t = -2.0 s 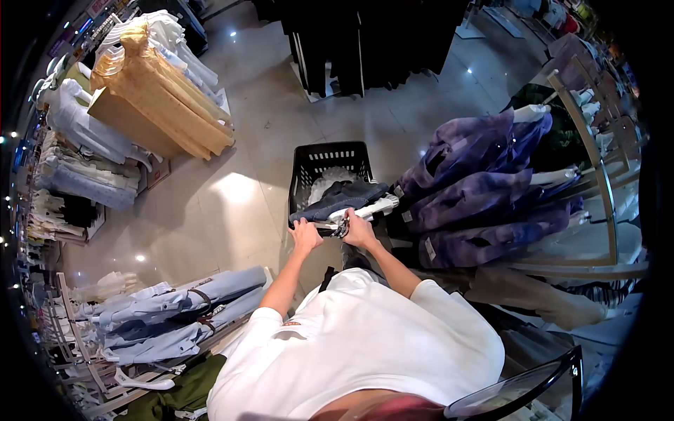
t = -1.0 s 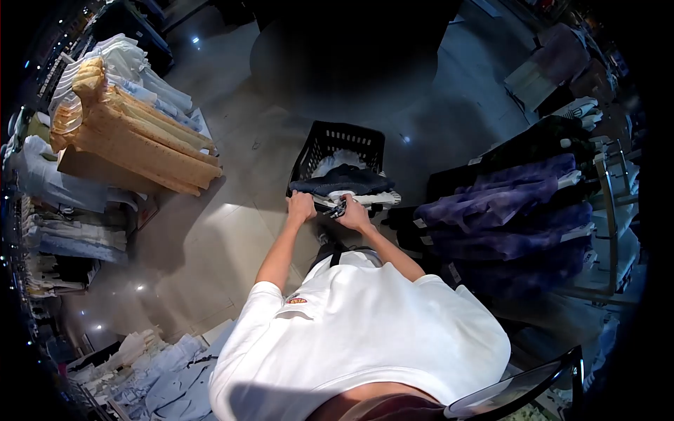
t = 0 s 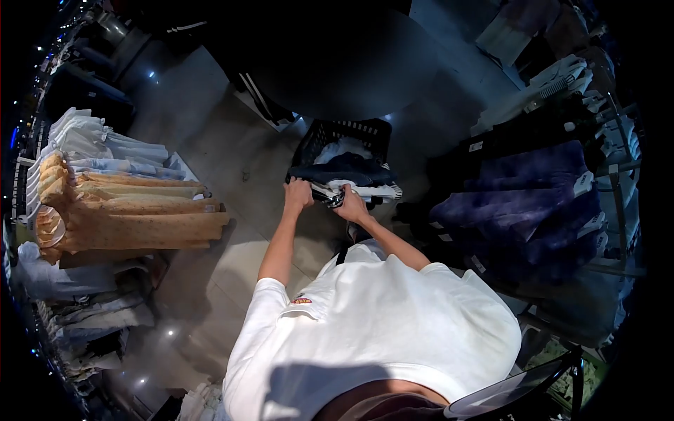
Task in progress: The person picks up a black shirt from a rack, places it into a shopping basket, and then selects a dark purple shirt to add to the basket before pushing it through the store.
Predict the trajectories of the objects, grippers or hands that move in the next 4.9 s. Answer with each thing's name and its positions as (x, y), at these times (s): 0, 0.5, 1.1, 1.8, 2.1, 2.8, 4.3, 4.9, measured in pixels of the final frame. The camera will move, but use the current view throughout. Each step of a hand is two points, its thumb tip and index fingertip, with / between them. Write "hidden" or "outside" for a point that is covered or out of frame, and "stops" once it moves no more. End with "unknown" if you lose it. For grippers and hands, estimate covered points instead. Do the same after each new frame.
black wheeled shopping basket: (343, 156) (354, 122) (360, 106) (334, 117) (319, 131) (295, 153) (216, 163) (209, 139)
left hand: (307, 194)/(307, 189) (306, 166)/(307, 163) (311, 142)/(312, 140) (318, 172)/(314, 171) (316, 193)/(313, 185) (324, 221)/(318, 214) (256, 203)/(252, 198) (234, 196)/(229, 194)
right hand: (335, 207)/(343, 187) (334, 179)/(343, 160) (337, 155)/(347, 138) (347, 173)/(349, 153) (346, 187)/(345, 166) (346, 203)/(339, 183) (265, 188)/(257, 176) (247, 179)/(231, 165)

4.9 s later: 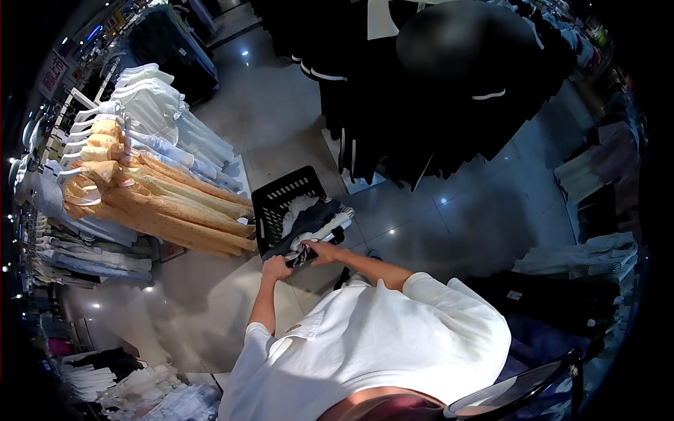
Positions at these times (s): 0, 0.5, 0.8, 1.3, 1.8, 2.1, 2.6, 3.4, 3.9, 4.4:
black wheeled shopping basket: (293, 213) (304, 206) (328, 198) stops
black polo shirt with white collar: (388, 95) (388, 95) (388, 95) (414, 78) (415, 75) (426, 86) (430, 141) (403, 190) (367, 181) (273, 176)
left hand: (291, 268)/(287, 262) (294, 274)/(285, 263) (309, 173)/(302, 164) (365, 12)/outside (372, 9)/outside (387, 23)/outside (406, 106)/(397, 82) (390, 151)/(378, 138) (328, 129)/(314, 114) (178, 169)/(167, 169)
right hand: (312, 264)/(302, 241) (373, 205)/(369, 197) (446, 108)/(447, 102) (463, 29)/(473, 18) (462, 14)/(469, 13) (486, 32)/(492, 30) (487, 108)/(498, 105) (465, 212)/(468, 191) (388, 210)/(391, 195) (355, 150)/(357, 148)

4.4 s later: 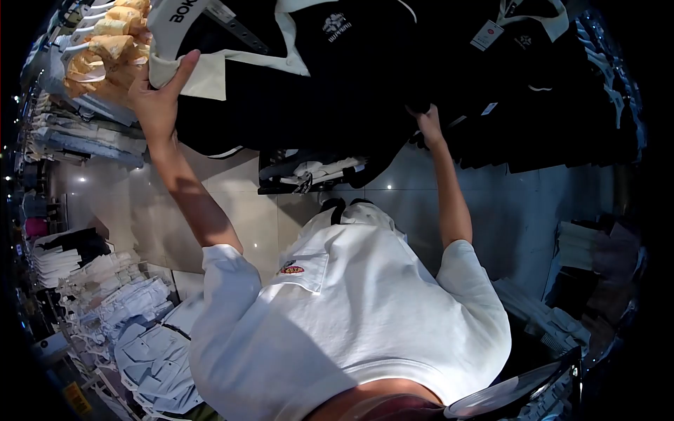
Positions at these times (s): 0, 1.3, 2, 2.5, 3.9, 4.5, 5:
black wheeled shopping basket: (307, 171) (307, 171) (307, 171) (307, 171) (295, 138) (294, 133) (289, 114)
black polo shirt with white collar: (311, 95) (216, 123) (277, 124) (303, 126) (309, 142) (317, 99) (317, 99)
left hand: (195, 54)/(182, 51) (136, 125)/(128, 127) (225, 105)/(212, 102) (281, 102)/(275, 90) (285, 198)/(281, 192) (285, 194)/(283, 186) (281, 166)/(280, 162)
right hand: (407, 104)/(409, 103) (265, 71)/(264, 67) (335, 91)/(339, 69) (331, 109)/(329, 93) (319, 164)/(314, 149) (328, 176)/(327, 168) (313, 164)/(316, 151)

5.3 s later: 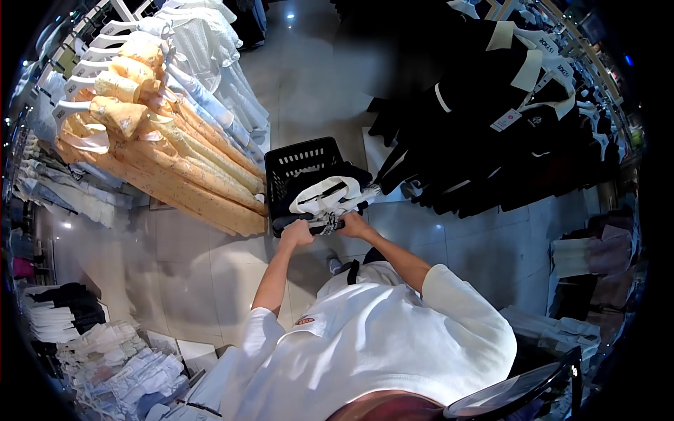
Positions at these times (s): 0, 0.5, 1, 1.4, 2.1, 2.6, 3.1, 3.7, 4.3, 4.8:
black wheeled shopping basket: (309, 184) (304, 153) (310, 116) (318, 88) (316, 55) (322, 40) (327, 26) (323, 14) (318, 6) outside
left hand: (314, 237)/(307, 232) (296, 207)/(289, 202) (283, 168)/(281, 163) (283, 134)/(281, 131) (295, 81)/(295, 83) (310, 64)/(308, 65) (319, 48)/(315, 49) (316, 30)/(313, 32) (316, 19)/(310, 20) (322, 8)/(314, 12)
right hand: (336, 232)/(338, 225) (318, 204)/(326, 197) (308, 169)/(312, 168) (306, 136)/(310, 137) (314, 90)/(321, 92) (329, 71)/(333, 72) (337, 50)/(337, 51) (329, 34)/(331, 34) (326, 22)/(328, 23) (331, 15)/(329, 17)

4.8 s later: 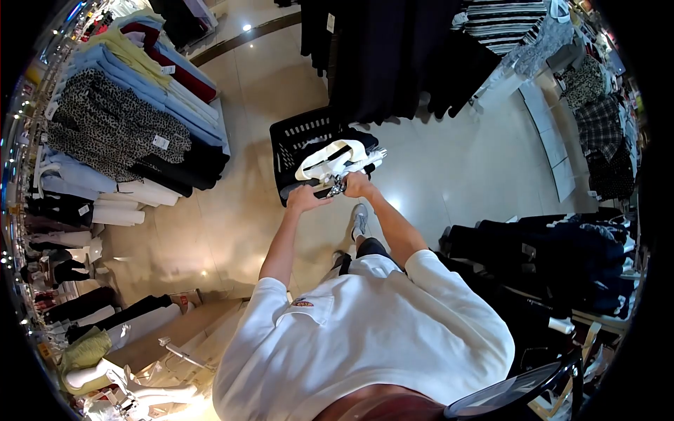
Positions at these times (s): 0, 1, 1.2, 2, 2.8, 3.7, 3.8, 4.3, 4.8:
black wheeled shopping basket: (314, 154) (308, 123) (307, 119) (298, 116) (304, 117) stops
dark purple zip-neck shirt: (379, 58) (379, 58) (379, 58) (379, 58) (379, 58) (386, 25) (388, 26) (399, 29) (413, 51)
left hand: (331, 203)/(312, 196) (325, 159)/(314, 159) (324, 155)/(314, 156) (302, 162)/(298, 157) (354, 39)/(340, 28) (374, 36)/(373, 42) (375, 34)/(374, 39) (376, 31)/(370, 44) (372, 43)/(374, 53)
right hand: (348, 189)/(345, 187) (345, 147)/(339, 144) (345, 142)/(339, 140) (321, 147)/(317, 144) outside outside outside outside outside

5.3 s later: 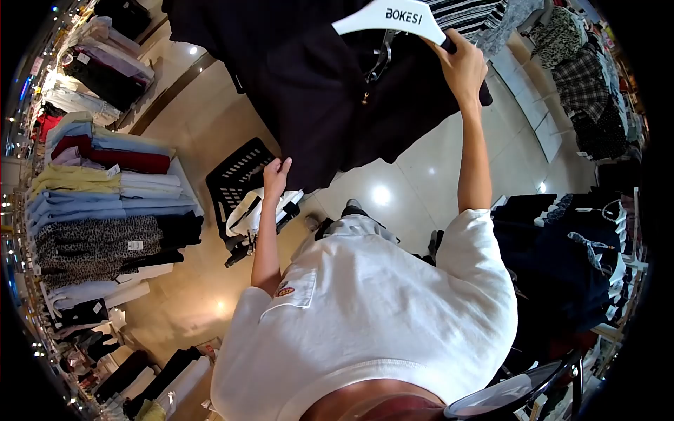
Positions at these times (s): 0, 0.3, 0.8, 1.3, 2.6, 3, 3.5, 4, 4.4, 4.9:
dark purple zip-neck shirt: (358, 107) (364, 126) (383, 137) (353, 129) (181, 189) (149, 210) (144, 215) (178, 202) (184, 196) (178, 195)
left hand: (288, 158)/(286, 168) (243, 131)/(247, 133) (349, 122)/(336, 121) (297, 107)/(282, 103) (106, 243)/(105, 243) (90, 254)/(91, 256) (83, 262)/(82, 264) (111, 242)/(108, 243) (112, 238)/(108, 238) (112, 235)/(107, 234)
right hand: (427, 39)/(444, 39) (421, 72)/(436, 65) (407, 102)/(416, 88) (404, 154)/(399, 131) (237, 135)/(240, 116) (133, 141)/(124, 126) (167, 155)/(162, 142) (234, 193)/(232, 169) (246, 209)/(245, 205) (199, 178)/(199, 177)

